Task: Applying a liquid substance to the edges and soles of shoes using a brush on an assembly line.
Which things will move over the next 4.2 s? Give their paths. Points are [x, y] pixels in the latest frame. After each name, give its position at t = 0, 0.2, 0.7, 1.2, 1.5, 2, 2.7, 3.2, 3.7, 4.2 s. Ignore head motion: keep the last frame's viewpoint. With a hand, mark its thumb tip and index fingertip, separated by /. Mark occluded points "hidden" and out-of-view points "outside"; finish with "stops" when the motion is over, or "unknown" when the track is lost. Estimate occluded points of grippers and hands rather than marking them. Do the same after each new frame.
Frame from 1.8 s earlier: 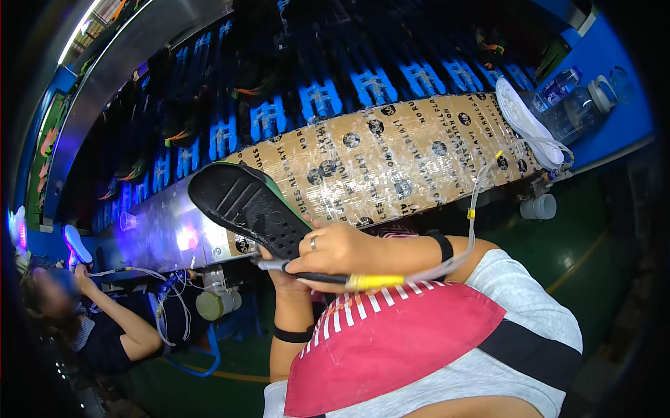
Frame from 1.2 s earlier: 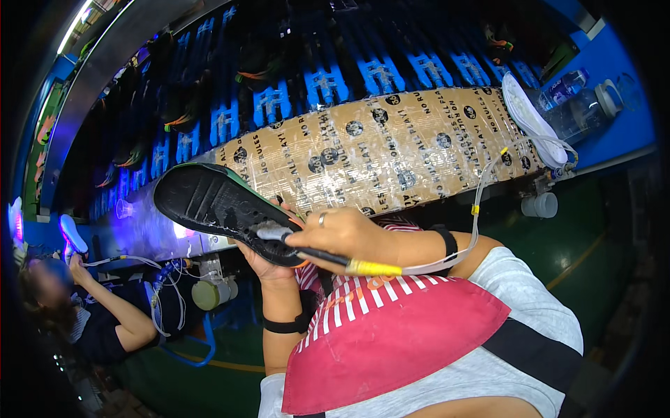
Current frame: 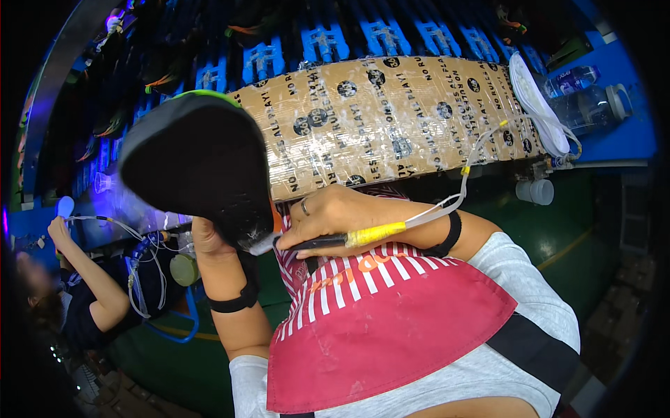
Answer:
black glue brush with yellow tape and tube: [327, 241] [334, 229] [335, 238] [345, 240] [345, 231] [370, 151] [330, 144] [317, 160] [311, 166] [292, 200]
black shoe sole with orange and green trim: [204, 167] [241, 155] [302, 159] [305, 175] [303, 170] [229, 168] [272, 169] [271, 171] [271, 173] [255, 163]
left hand: [201, 213]/[224, 168] [218, 193]/[243, 163] [258, 178]/[280, 170] [271, 178]/[287, 173] [265, 173]/[285, 171] [188, 188]/[220, 146] [244, 187]/[272, 155] [246, 184]/[275, 151] [231, 205]/[264, 160] [242, 195]/[262, 160]
right hand: [307, 254]/[286, 247] [317, 257]/[294, 253] [315, 240]/[297, 238] [328, 249]/[306, 249] [327, 247]/[308, 244] [351, 168]/[339, 142] [294, 136]/[294, 113] [279, 158]/[276, 136] [279, 159]/[277, 142] [271, 194]/[261, 176]

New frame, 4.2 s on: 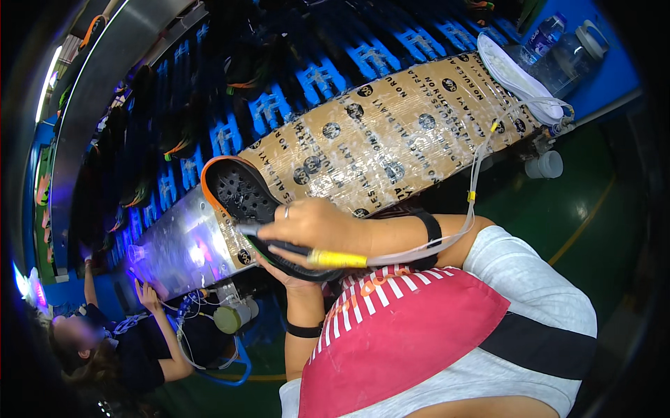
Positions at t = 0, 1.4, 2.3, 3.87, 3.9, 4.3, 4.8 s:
black glue brush with yellow tape and tube: [296, 249] [333, 271] [343, 269] [332, 203] [328, 222] [337, 201] [338, 186]
black shoe sole with orange and green trim: [262, 222] [204, 235] [303, 220] [292, 222] [290, 221] [253, 230] [197, 242]
left hand: [257, 251]/[267, 218] [197, 284]/[214, 217] [262, 216]/[281, 211] [260, 234]/[290, 217] [258, 234]/[287, 216] [213, 267]/[227, 242] [189, 283]/[170, 283]
right hand: [278, 247]/[265, 235] [315, 288]/[295, 286] [330, 278]/[310, 284] [311, 208]/[303, 198] [309, 222]/[298, 215] [315, 214]/[303, 199] [320, 199]/[310, 184]

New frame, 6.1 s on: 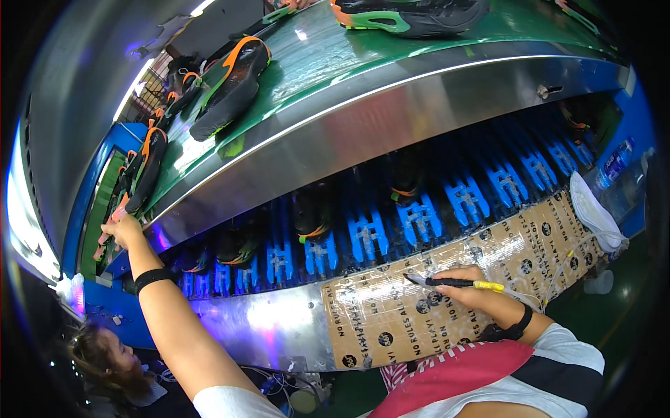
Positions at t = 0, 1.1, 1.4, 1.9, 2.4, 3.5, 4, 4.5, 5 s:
black glue brush with yellow tape and tube: [453, 282] [478, 287] [488, 294] [490, 313] [480, 342] [441, 392] [428, 402] [438, 390] [441, 389]
black shoe sole with orange and green trim: [125, 190] [254, 343] [343, 346] [335, 328] [366, 346] [378, 347] [348, 346] [326, 363] [344, 350]
left hand: [119, 215]/[104, 224] [297, 394]/[274, 396] [354, 390]/[339, 374] [330, 351]/[352, 330] [360, 362]/[389, 340] [375, 368]/[403, 349] [353, 366]/[384, 344] [335, 384]/[361, 349] [345, 386]/[370, 346]
right hand: [438, 291]/[434, 277] [462, 296]/[457, 283] [472, 303]/[467, 289] [474, 319]/[471, 306] [460, 352]/[455, 341] [418, 391]/[413, 387] [414, 397]/[408, 394] [421, 410]/[410, 402] [426, 404]/[414, 401]

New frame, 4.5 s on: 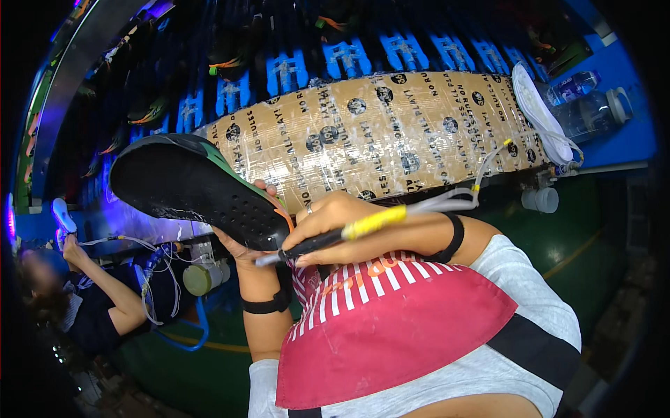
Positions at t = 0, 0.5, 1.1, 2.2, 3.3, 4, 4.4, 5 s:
black glue brush with yellow tape and tube: [328, 238] [333, 239] [344, 251] [352, 203] [329, 159] [304, 183] [296, 214] [313, 206]
black shoe sole with orange and green trim: [197, 193] [218, 176] [302, 178] [240, 163] [282, 188] [283, 189] [271, 176] [242, 174]
left hand: [207, 223]/[240, 181] [214, 223]/[254, 181] [260, 196]/[280, 190] [226, 186]/[252, 172] [250, 208]/[280, 174] [248, 218]/[274, 179] [251, 207]/[267, 176] [220, 219]/[261, 168]
right hand: [306, 267]/[291, 252] [314, 261]/[296, 251] [323, 261]/[307, 258] [335, 228]/[319, 214] [295, 154]/[297, 136] [278, 177]/[278, 158] [279, 197]/[276, 184] [275, 214]/[271, 195]

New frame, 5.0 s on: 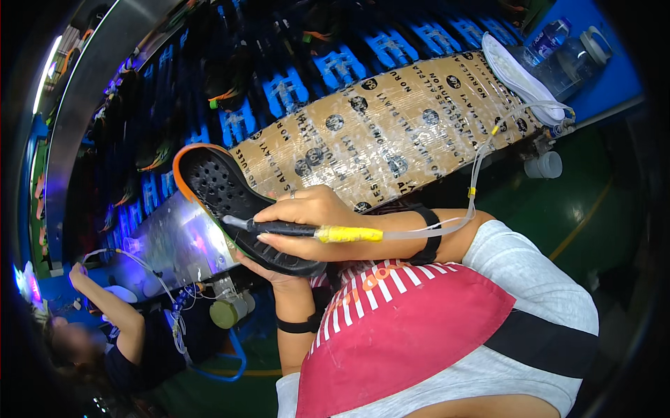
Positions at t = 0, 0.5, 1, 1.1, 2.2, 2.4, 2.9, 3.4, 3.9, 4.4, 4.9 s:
black glue brush with yellow tape and tube: [301, 230] [309, 263] [317, 257] [319, 267] [348, 271] [336, 269] [344, 265] [333, 188] [332, 187] [348, 154] [369, 124]
black shoe sole with orange and green trim: [239, 212] [203, 229] [180, 243] [183, 237] [289, 213] [297, 219] [287, 236] [291, 229] [253, 233] [247, 242] [231, 241]
left hand: [227, 256]/[255, 203] [206, 270]/[217, 204] [189, 290]/[195, 224] [187, 290]/[193, 224] [239, 220]/[267, 203] [250, 216]/[273, 204] [250, 230]/[271, 221] [257, 233]/[289, 220] [242, 256]/[261, 223] [253, 269]/[256, 244] [214, 311]/[213, 281]
right hand: [268, 245]/[260, 228] [287, 284]/[269, 272] [297, 283]/[276, 272] [300, 285]/[279, 275] [331, 278]/[313, 282] [321, 275]/[302, 279] [324, 279]/[307, 275] [305, 208]/[302, 197] [310, 205]/[297, 186] [325, 163]/[319, 144] [347, 126]/[342, 113]

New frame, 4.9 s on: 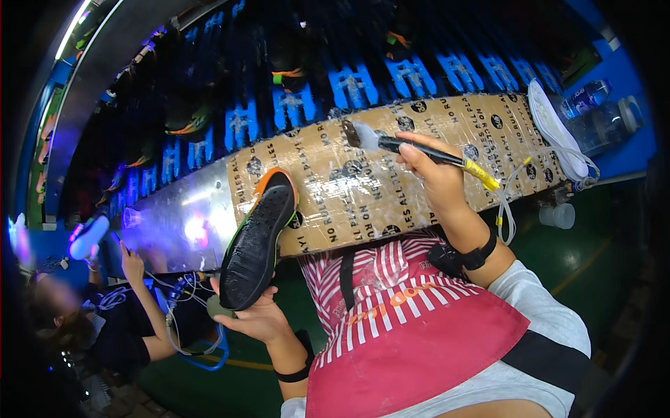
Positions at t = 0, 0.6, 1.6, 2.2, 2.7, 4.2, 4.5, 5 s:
black glue brush with yellow tape and tube: [424, 152] [418, 146] [401, 100] [359, 91] [367, 88] [422, 197] [427, 191] [386, 258]
black shoe sole with orange and green trim: [258, 240] [145, 233] [62, 75] stops
black shoe sole with orange and green trim: hidden hidden [56, 112] [53, 122] [40, 137] [300, 237] [300, 222] [291, 234]
left hand: [218, 306]/[219, 273] [135, 306]/[116, 278] [33, 151]/[40, 156] [56, 141]/[44, 138] [32, 168]/[33, 167] [292, 288]/[294, 267] [285, 247]/[318, 228] [286, 247]/[322, 223]
right hand: [403, 149]/[398, 133] [397, 147]/[392, 134] [366, 105]/[364, 97] [337, 95]/[338, 89] [340, 88]/[341, 81] [410, 207]/[392, 186] [409, 201]/[393, 183] [349, 262]/[339, 238]

